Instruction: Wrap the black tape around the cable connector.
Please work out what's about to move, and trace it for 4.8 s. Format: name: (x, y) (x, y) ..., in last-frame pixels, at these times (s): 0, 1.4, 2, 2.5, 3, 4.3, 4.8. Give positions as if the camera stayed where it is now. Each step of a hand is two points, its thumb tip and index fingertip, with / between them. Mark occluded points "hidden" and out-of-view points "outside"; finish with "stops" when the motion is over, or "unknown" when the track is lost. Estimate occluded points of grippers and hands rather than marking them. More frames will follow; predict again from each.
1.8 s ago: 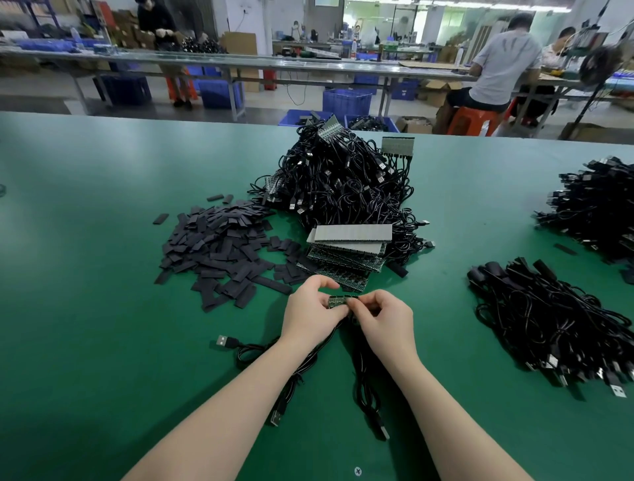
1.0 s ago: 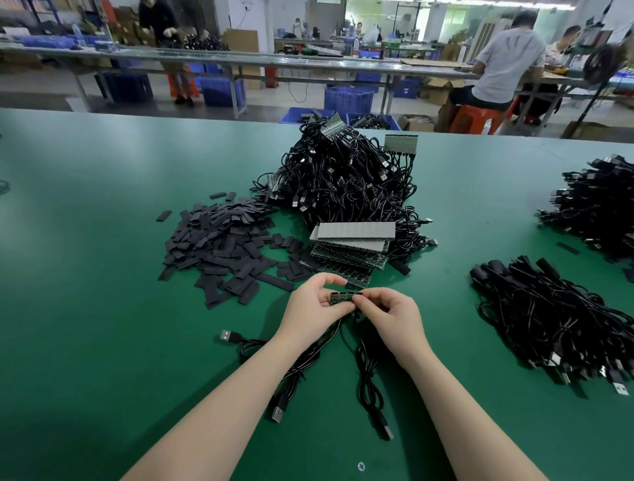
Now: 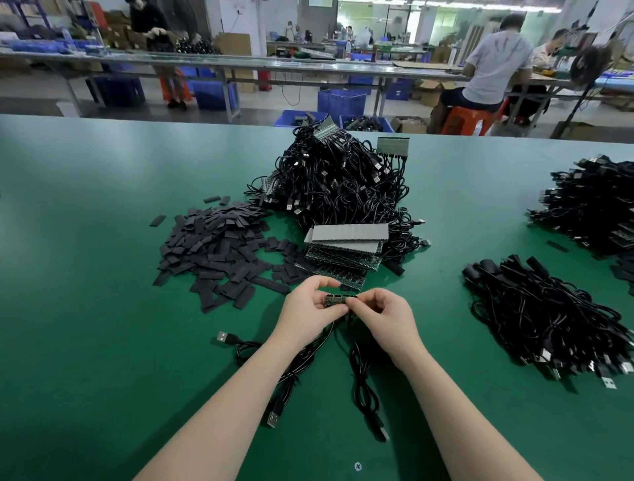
black USB cable with small circuit board: (365, 387) (363, 385) (364, 387) (364, 388) (363, 389) (359, 386) (341, 380)
left hand: (345, 307)/(340, 287) (346, 304)/(347, 301) (343, 305)/(343, 307) (343, 305)/(341, 308) (341, 306)/(341, 306) (346, 300)/(351, 292) (343, 296)/(351, 293)
right hand: (347, 299)/(353, 306) (346, 295)/(351, 297) (345, 297)/(352, 302) (345, 299)/(350, 305) (345, 298)/(349, 304) (350, 304)/(351, 299) (343, 311)/(349, 300)

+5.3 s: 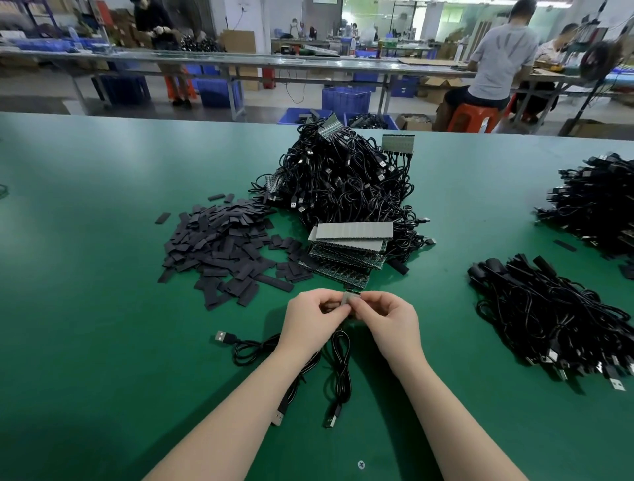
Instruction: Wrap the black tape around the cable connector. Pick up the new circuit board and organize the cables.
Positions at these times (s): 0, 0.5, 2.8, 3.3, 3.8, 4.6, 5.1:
black USB cable with small circuit board: (341, 372) (338, 371) hidden hidden (255, 324) (265, 321) (264, 320)
flat black tape sleeve: hidden hidden hidden hidden (314, 250) (361, 286) (360, 288)
right hand: (351, 298)/(354, 300) (346, 296)/(350, 297) (283, 276)/(281, 269) (297, 282)/(287, 280) (314, 254)/(307, 245) (354, 289)/(360, 279) (349, 292)/(352, 285)

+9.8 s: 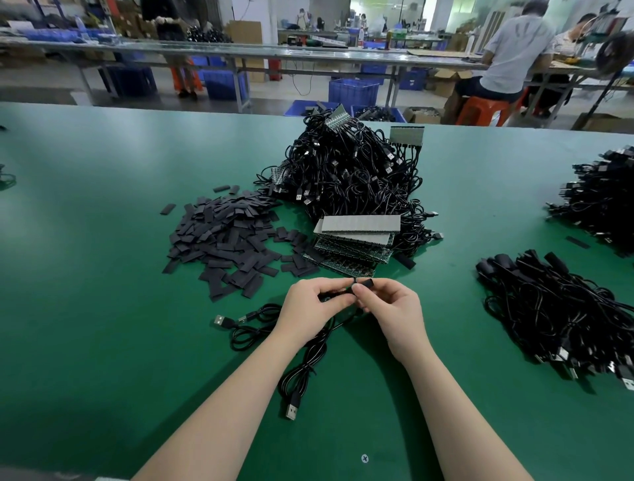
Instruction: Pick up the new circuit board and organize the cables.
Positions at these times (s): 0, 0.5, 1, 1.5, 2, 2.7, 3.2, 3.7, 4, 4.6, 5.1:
left hand: (354, 297)/(355, 278) (352, 295)/(352, 280) (346, 296)/(346, 283) (348, 297)/(349, 284) (348, 297)/(355, 281) (348, 297)/(352, 277) (354, 297)/(356, 283) (346, 290)/(357, 297) (342, 289)/(350, 303) (345, 293)/(352, 301) (340, 285)/(349, 295)
right hand: (354, 289)/(356, 285) (358, 285)/(359, 283) (353, 291)/(355, 286) (351, 290)/(351, 285) (347, 290)/(347, 286) (349, 291)/(350, 277) (355, 288)/(353, 285) (352, 303)/(353, 291) (353, 303)/(356, 288) (347, 306)/(353, 294) (357, 294)/(368, 263)

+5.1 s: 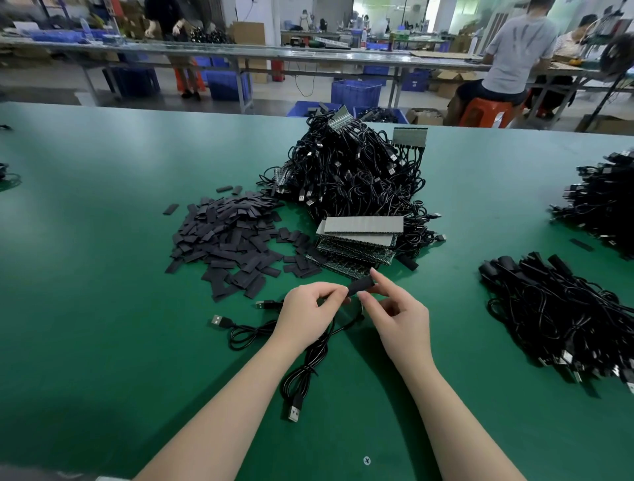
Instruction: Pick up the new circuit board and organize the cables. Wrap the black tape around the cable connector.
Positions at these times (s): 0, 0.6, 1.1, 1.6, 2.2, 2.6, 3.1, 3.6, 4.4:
black USB cable with small circuit board: (276, 304) (276, 304) (275, 306) (348, 292) (472, 283) (527, 288) hidden hidden hidden
flat black tape sleeve: (361, 284) (359, 284) (371, 290) (377, 287) (514, 218) (533, 261) hidden hidden hidden
left hand: (343, 286)/(351, 296) (344, 287)/(353, 293) (354, 295)/(355, 287) (347, 293)/(350, 278) (354, 298)/(351, 279) (355, 305)/(356, 293) (349, 302)/(354, 294) (345, 299)/(353, 288) (346, 298)/(351, 282)
right hand: (359, 295)/(371, 264) (360, 294)/(366, 267) (361, 293)/(361, 294) (355, 296)/(353, 298) (493, 241)/(489, 243) (528, 280)/(541, 278) (357, 294)/(362, 280) (355, 295)/(357, 291) (355, 294)/(353, 286)

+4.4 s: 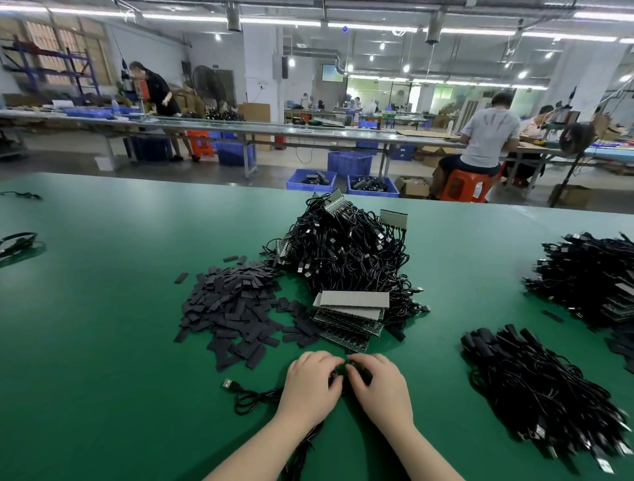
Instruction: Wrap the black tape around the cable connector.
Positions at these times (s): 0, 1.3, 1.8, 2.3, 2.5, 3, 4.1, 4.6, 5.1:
black USB cable with small circuit board: (252, 400) (296, 347) (303, 375) (303, 275) (283, 282) (285, 293) (270, 380) stops
black USB cables joined by circuit board: (304, 448) (307, 356) (346, 345) (293, 369) stops
left hand: (339, 370)/(344, 353) (292, 267)/(295, 264) (354, 328)/(351, 317) (311, 266)/(317, 262) (291, 271)/(292, 272) (293, 290)/(298, 277) (354, 373)/(357, 355) (349, 367)/(354, 357) (349, 366)/(355, 353)
right hand: (348, 366)/(346, 357) (350, 365)/(351, 359) (394, 320)/(396, 314) (349, 294)/(347, 288) (316, 345)/(303, 328) (324, 342)/(314, 344) (357, 360)/(362, 348) (352, 363)/(356, 355) (359, 359)/(361, 361)

